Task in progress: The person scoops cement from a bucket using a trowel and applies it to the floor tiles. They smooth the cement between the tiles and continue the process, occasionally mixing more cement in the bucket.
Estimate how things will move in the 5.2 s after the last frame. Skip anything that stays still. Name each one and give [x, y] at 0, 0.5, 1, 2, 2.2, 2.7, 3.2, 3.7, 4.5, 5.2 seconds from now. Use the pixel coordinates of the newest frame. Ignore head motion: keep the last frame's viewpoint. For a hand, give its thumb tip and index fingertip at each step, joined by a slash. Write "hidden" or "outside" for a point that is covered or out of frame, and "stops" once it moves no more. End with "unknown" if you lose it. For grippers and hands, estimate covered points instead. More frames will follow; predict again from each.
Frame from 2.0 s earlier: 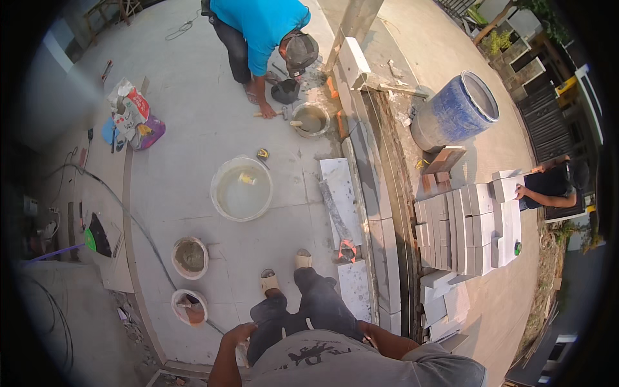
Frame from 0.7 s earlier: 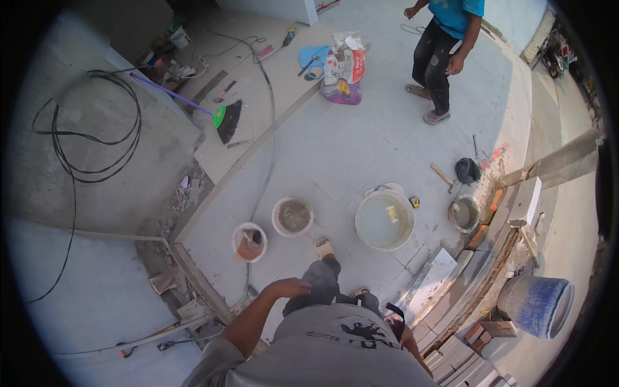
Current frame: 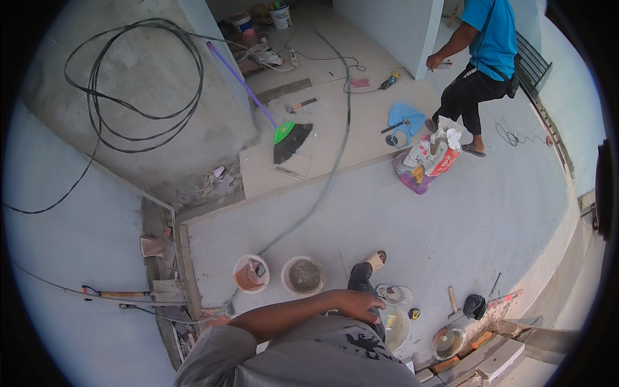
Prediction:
left hand: [377, 323]/[381, 308] [496, 260]/[475, 260] [428, 200]/[421, 194] [496, 159]/[492, 159] [494, 156]/[493, 155] [523, 198]/[524, 197] [490, 230]/[488, 233] [466, 258]/[467, 257] [377, 312]/[379, 314] [297, 375]/[306, 371]
right hand: [373, 337]/[374, 339] [412, 239]/[411, 237] [448, 248]/[447, 249] [523, 229]/[518, 231] [463, 205]/[461, 208] [460, 153]/[457, 152] [413, 151]/[412, 151] [422, 147]/[424, 148] [364, 187]/[366, 187] [339, 246]/[346, 247]

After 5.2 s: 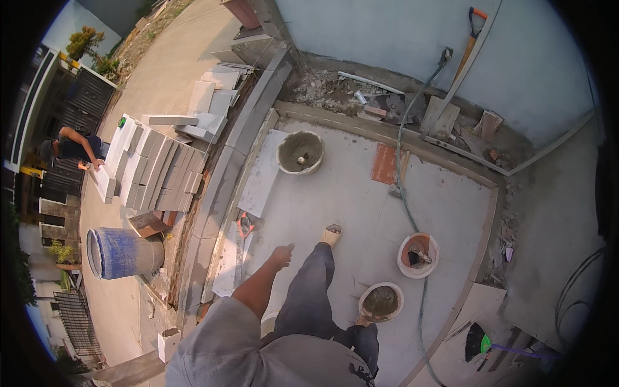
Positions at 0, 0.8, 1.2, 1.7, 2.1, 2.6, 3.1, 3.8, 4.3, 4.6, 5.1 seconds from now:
white mortar bucket with a frayed rim: [301, 153] [301, 153] [320, 166] [367, 251] [360, 268] [354, 269] [369, 273] [361, 271] [357, 267] [356, 265] [366, 270]
wooden-handled trowel: [303, 159] [303, 159] [315, 160] [374, 244] [369, 259] [352, 271] [373, 323] [372, 311] [368, 303] [369, 302] [364, 306]
left hand: [294, 243]/[292, 250] [264, 163]/[270, 171] [305, 155]/[303, 162] [346, 231]/[336, 239] [340, 242]/[334, 248] [352, 237]/[344, 233] [383, 267]/[382, 262] [384, 285]/[381, 279] [379, 277]/[378, 276] [378, 277]/[376, 276] [394, 256]/[394, 251]
right hand: [380, 367]/[375, 368] [301, 366]/[295, 367] [303, 350]/[301, 351] [360, 274]/[371, 275] [370, 261]/[361, 262] [352, 275]/[349, 272] [366, 325]/[369, 329] [366, 316]/[364, 315] [368, 306]/[363, 309] [368, 304]/[364, 306] [354, 310]/[361, 312]

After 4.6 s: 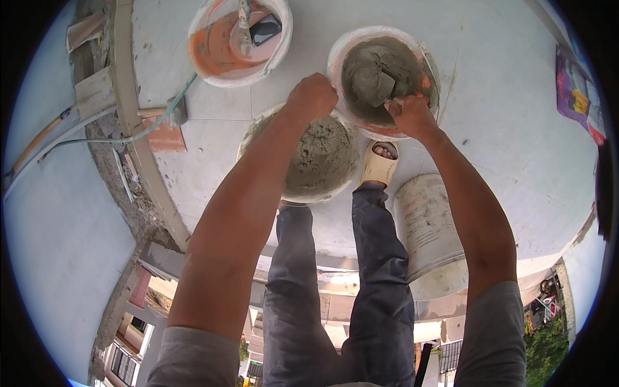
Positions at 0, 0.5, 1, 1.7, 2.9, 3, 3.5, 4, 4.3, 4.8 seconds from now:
wooden-handled trowel: [389, 97] [388, 142] [347, 178] [412, 190] [412, 225] [413, 225] [412, 221] [412, 221] [411, 217] [423, 106]
orange water bucket with a scraper inside: [239, 38] [239, 38] [239, 38] [240, 38] [232, 247] [236, 245] [243, 234] [247, 233] [247, 232] [232, 224]
left hand: [322, 100]/[323, 101] [246, 106]/[245, 101] [244, 182]/[245, 177] [238, 65]/[246, 72] [190, 253]/[182, 245] [192, 252]/[184, 245] [193, 243]/[183, 231] [194, 240]/[184, 229] [194, 241]/[185, 229] [187, 251]/[180, 234]
right hand: [390, 107]/[398, 109] [393, 181]/[398, 160] [346, 212]/[353, 192] [415, 223]/[418, 211] [410, 250]/[412, 241] [410, 251]/[412, 242] [412, 246]/[412, 238] [412, 245]/[413, 237] [412, 242]/[413, 234] [432, 136]/[433, 126]

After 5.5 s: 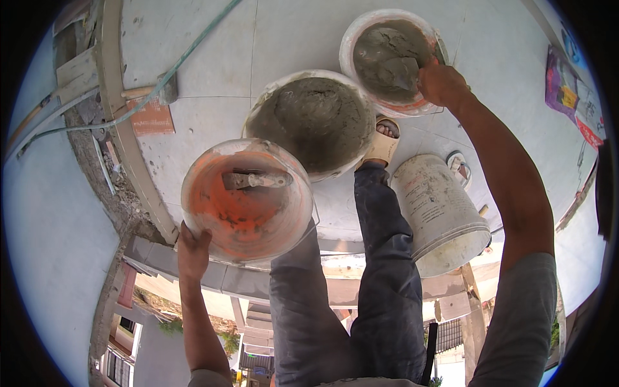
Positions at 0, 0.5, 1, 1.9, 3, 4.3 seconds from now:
white mortar bucket with a frayed rim: [311, 123] [311, 123] [311, 123] [311, 123] [311, 123] [289, 154]
wooden-handled trowel: [414, 75] [415, 87] [412, 86] [409, 118] [335, 128] [324, 153]
orange water bucket with a scraper inside: [247, 200] [247, 197] [250, 196] [242, 200] [194, 120] [194, 120]
left hand: [206, 232]/[198, 216] [203, 229]/[197, 214] [204, 228]/[197, 214] [207, 231]/[199, 217] [226, 146]/[241, 144] [246, 168]/[243, 182]
right hand: [426, 84]/[429, 83] [420, 83]/[427, 90] [417, 85]/[422, 94] [412, 153]/[417, 135] [357, 154]/[352, 127] [333, 172]/[337, 172]

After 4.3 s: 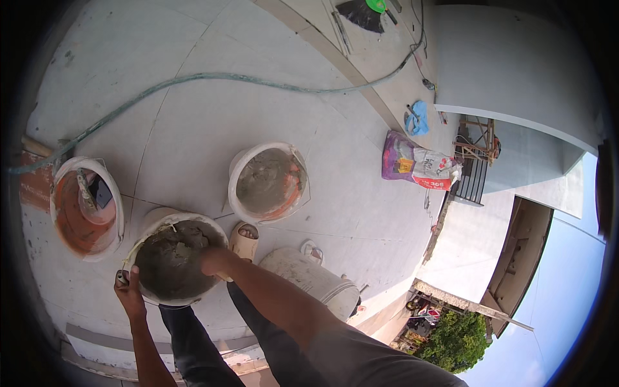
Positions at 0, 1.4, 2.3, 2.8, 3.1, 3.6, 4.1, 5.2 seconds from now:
white mortar bucket with a frayed rim: [176, 256] [187, 246] [185, 245] [187, 240] [191, 240] [197, 238] [195, 240] [196, 246]
wooden-handled trowel: [198, 255] [189, 231] [200, 221] [191, 269] [198, 251] [218, 232] [217, 220] [207, 269]
left hand: [133, 269]/[130, 284] [152, 241]/[144, 259] [149, 234]/[141, 251] [151, 230]/[143, 249] [159, 228]/[149, 242] [178, 221]/[169, 233] [173, 224]/[165, 239] [166, 241]/[159, 250]
right hand: [209, 272]/[212, 272] [209, 244]/[204, 241] [222, 242]/[222, 239] [189, 277]/[187, 278] [202, 247]/[191, 252] [233, 256]/[230, 249] [236, 242]/[233, 238] [208, 275]/[213, 277]

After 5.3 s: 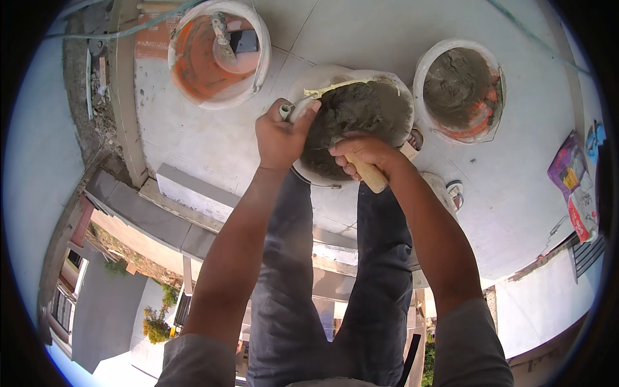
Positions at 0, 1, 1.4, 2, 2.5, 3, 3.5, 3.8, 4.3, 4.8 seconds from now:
wooden-handled trowel: [348, 153] [362, 117] [369, 109] [353, 118] [357, 152] [379, 165] [378, 161] [375, 131] [358, 140] [356, 144]
left hand: [314, 104]/[299, 112] [322, 100]/[304, 109] [312, 100]/[293, 119] [311, 107]/[288, 130] [301, 113]/[293, 118] [303, 112]/[291, 123] [317, 102]/[297, 120] [314, 104]/[296, 119] [311, 109]/[295, 124] [308, 114]/[295, 129]
right hand: [340, 147]/[339, 155] [377, 133]/[377, 128] [380, 124]/[380, 125] [363, 148]/[364, 148] [351, 168]/[356, 172] [380, 166]/[373, 169] [390, 185]/[387, 170] [388, 150]/[388, 135] [371, 166]/[372, 155] [368, 167]/[371, 159]

